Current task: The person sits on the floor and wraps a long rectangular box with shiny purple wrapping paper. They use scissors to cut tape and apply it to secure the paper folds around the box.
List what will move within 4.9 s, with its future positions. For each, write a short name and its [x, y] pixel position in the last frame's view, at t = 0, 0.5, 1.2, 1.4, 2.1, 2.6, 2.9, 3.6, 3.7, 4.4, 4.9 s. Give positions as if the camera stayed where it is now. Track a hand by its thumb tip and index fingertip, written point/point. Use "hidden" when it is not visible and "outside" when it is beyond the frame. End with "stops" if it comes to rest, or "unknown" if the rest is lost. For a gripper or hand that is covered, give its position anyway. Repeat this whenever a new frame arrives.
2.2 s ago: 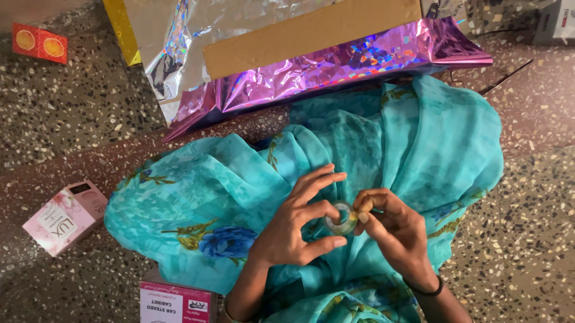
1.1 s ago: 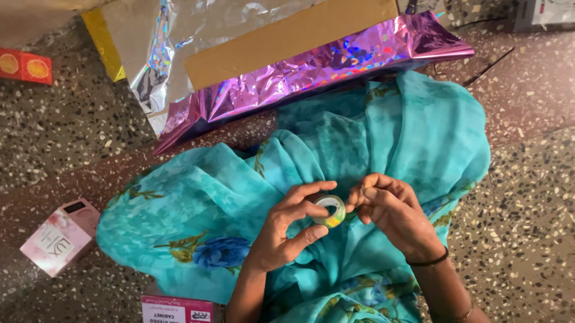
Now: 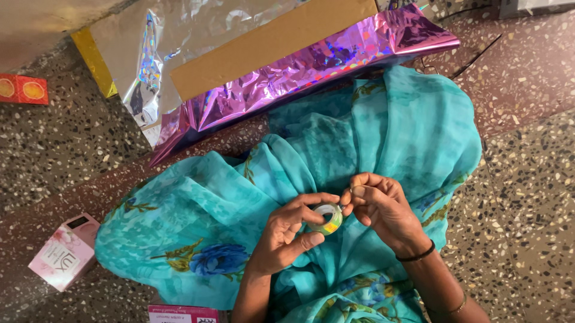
small roll of clear tape: [326, 219] [325, 224] [325, 236] [324, 237] [334, 250] [335, 237] [335, 236] [303, 223] [301, 222] [301, 224] [304, 226]
grey-handled scissors: hidden hidden hidden hidden hidden hidden hidden [405, 246] [391, 250] [365, 248] [362, 245]
left hand: [323, 236]/[323, 230] [321, 243]/[317, 237] [318, 260]/[314, 252] [317, 260]/[316, 252] [324, 276]/[327, 264] [326, 263]/[327, 251] [327, 262]/[329, 249] [294, 250]/[295, 240] stops
right hand: [360, 188]/[352, 189] [360, 189]/[353, 193] [356, 196]/[351, 200] [355, 199]/[352, 204] [370, 218]/[370, 216] [456, 189]/[463, 185] [459, 182]/[468, 174] [437, 288]/[404, 264] [417, 294]/[391, 269] [389, 297]/[367, 267] [385, 295]/[365, 265]

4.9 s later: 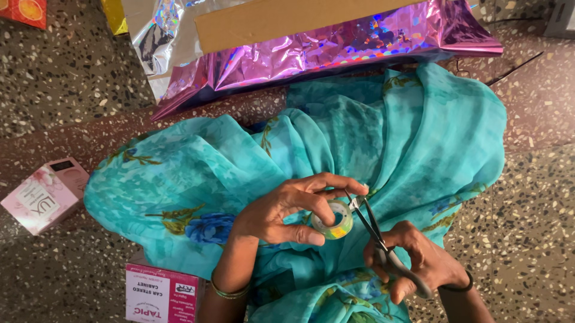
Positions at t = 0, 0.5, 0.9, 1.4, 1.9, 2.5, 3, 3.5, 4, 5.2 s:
small roll of clear tape: [333, 220] [336, 224] [336, 226] [336, 225] [335, 225] [330, 228] [348, 239] [380, 249] [381, 248] [395, 213]
grey-handled scissors: [383, 248] [381, 244] [381, 243] [380, 240] [379, 241] [506, 188] [477, 193] [473, 203] stops
short piece of clear tape: hidden hidden hidden hidden hidden [364, 194] [389, 205] [409, 195] [412, 199] [513, 203]
left hand: [319, 246]/[319, 234] [324, 250]/[321, 237] [324, 254]/[322, 240] [323, 252]/[322, 239] [322, 252]/[320, 240] [315, 253]/[318, 239] [330, 261]/[337, 252] [366, 275]/[372, 261] [368, 272]/[369, 257] [378, 222]/[386, 223]
right hand: [400, 301]/[374, 267] [392, 298]/[374, 264] [399, 292]/[377, 265] [394, 292]/[379, 264] [390, 292]/[379, 263] [475, 215]/[469, 206] [456, 208]/[471, 203] [398, 218]/[430, 210] [405, 208]/[420, 208] [529, 210]/[527, 209]

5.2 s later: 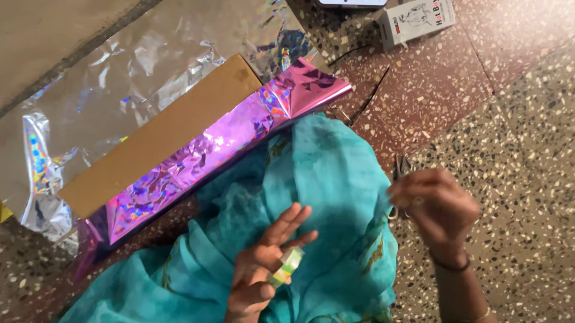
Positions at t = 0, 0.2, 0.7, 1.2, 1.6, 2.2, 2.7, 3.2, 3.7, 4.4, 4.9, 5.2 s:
small roll of clear tape: [286, 266] [286, 271] [287, 263] [288, 253] [287, 254] [286, 255] [286, 257] [265, 254] [236, 294] [237, 298] [248, 287] [248, 283]
grey-handled scissors: [400, 181] [400, 181] [400, 181] [400, 181] [400, 181] [400, 181] [400, 181] [400, 181] [410, 172] [427, 157] [322, 220] [296, 231]
short piece of clear tape: [389, 194] [436, 125] [447, 34] [432, 29] [431, 29] [428, 26] [434, 31] hidden hidden hidden hidden hidden
left hand: [268, 290]/[284, 279] [271, 293]/[284, 282] [276, 280]/[283, 273] [275, 267]/[282, 263] [275, 268]/[282, 263] [274, 268]/[282, 259] [271, 275]/[281, 266] [254, 277]/[261, 264] outside/[239, 302] outside/[239, 307] [245, 306]/[244, 295] [248, 305]/[245, 296]
right hand: [406, 191]/[401, 193] [453, 109]/[445, 115] [456, 37]/[452, 38] [440, 30]/[437, 34] [438, 28]/[437, 33] [430, 25]/[434, 33] [451, 31]/[439, 40] [414, 188]/[417, 185] [406, 188]/[416, 183] [430, 176]/[431, 164] [303, 243]/[313, 222] [278, 256]/[290, 234]

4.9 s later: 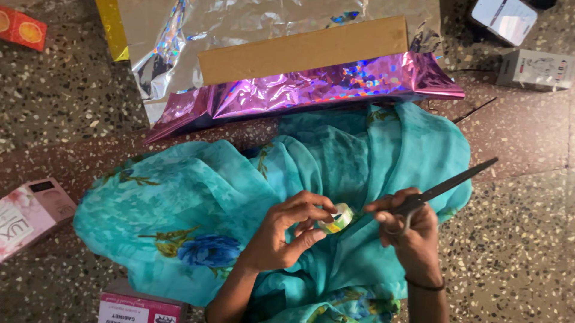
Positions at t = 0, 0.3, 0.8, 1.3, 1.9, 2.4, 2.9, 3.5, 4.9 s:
small roll of clear tape: [336, 218] [334, 216] [334, 215] [337, 214] [331, 216] [329, 214] [330, 220] [331, 228] [321, 245]
grey-handled scissors: [422, 197] [402, 191] [396, 189] [403, 190] [407, 184] [400, 191] [403, 194] [404, 189] [394, 185]
left hand: [323, 233]/[329, 223] [323, 235]/[327, 225] [324, 234]/[330, 222] [327, 232]/[330, 218] [323, 233]/[329, 219] [337, 233]/[325, 222] [343, 239]/[328, 229] [331, 244]/[325, 234] [332, 234]/[334, 211]
right hand: [380, 214]/[394, 201] [362, 210]/[377, 198] [360, 210]/[377, 197] [359, 208]/[378, 198] [369, 204]/[383, 195] [353, 215]/[371, 203] [353, 216]/[372, 207] [353, 223]/[368, 205] [355, 229]/[363, 207]

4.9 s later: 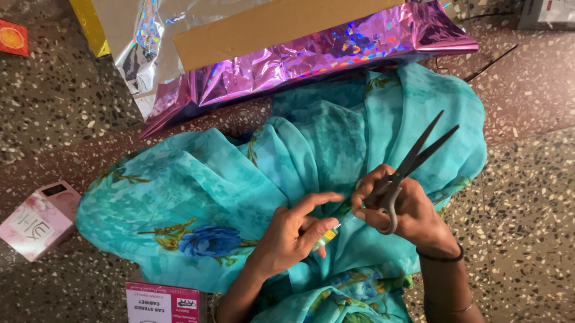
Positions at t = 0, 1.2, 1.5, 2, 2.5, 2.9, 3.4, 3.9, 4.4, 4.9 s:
small roll of clear tape: [325, 235] [332, 230] [330, 232] [322, 253] [321, 255] [310, 255] [319, 215] stops
grey-handled scissors: [398, 177] [410, 170] [420, 169] [375, 194] [370, 196] [387, 191] [414, 176] [387, 169] [395, 177] [386, 177]
left hand: [336, 225]/[338, 199] [330, 232]/[334, 199] [323, 237]/[330, 201] [340, 235]/[347, 222] [337, 235]/[341, 232] [329, 218]/[330, 217] [311, 210]/[314, 207] [315, 215]/[315, 206] stops
right hand: [361, 218]/[369, 194] [368, 214]/[378, 188] [375, 209]/[385, 184] [355, 229]/[352, 208] [352, 231]/[346, 211] [362, 231]/[364, 210] [375, 213]/[377, 197] [349, 216]/[353, 193] [349, 206]/[361, 185] [344, 212]/[354, 189]

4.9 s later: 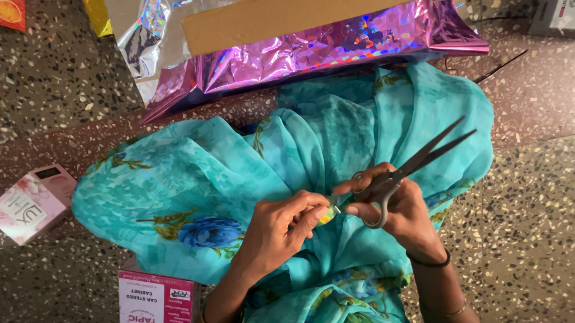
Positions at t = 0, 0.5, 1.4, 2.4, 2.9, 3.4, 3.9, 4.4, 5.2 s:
small roll of clear tape: [327, 214] [323, 210] [319, 218] [318, 219] [319, 212] [316, 215] [331, 211] [340, 231] [331, 235]
grey-handled scissors: [396, 177] [395, 167] [392, 190] [389, 188] [383, 190] [387, 179] [399, 170] [365, 189] [359, 186]
left hand: [324, 209]/[323, 205] [325, 209]/[324, 203] [333, 223]/[329, 222] [320, 204]/[313, 205] [321, 198]/[312, 197] [322, 200]/[314, 199] [338, 215]/[341, 200] [356, 221]/[360, 210] [352, 217]/[363, 214]
right hand: [351, 210]/[362, 188] [354, 205]/[364, 186] [351, 217]/[360, 202] [348, 232]/[352, 202] [341, 224]/[350, 197] [352, 228]/[352, 201] [370, 212]/[369, 199] [372, 205]/[358, 191] [359, 204]/[358, 192]

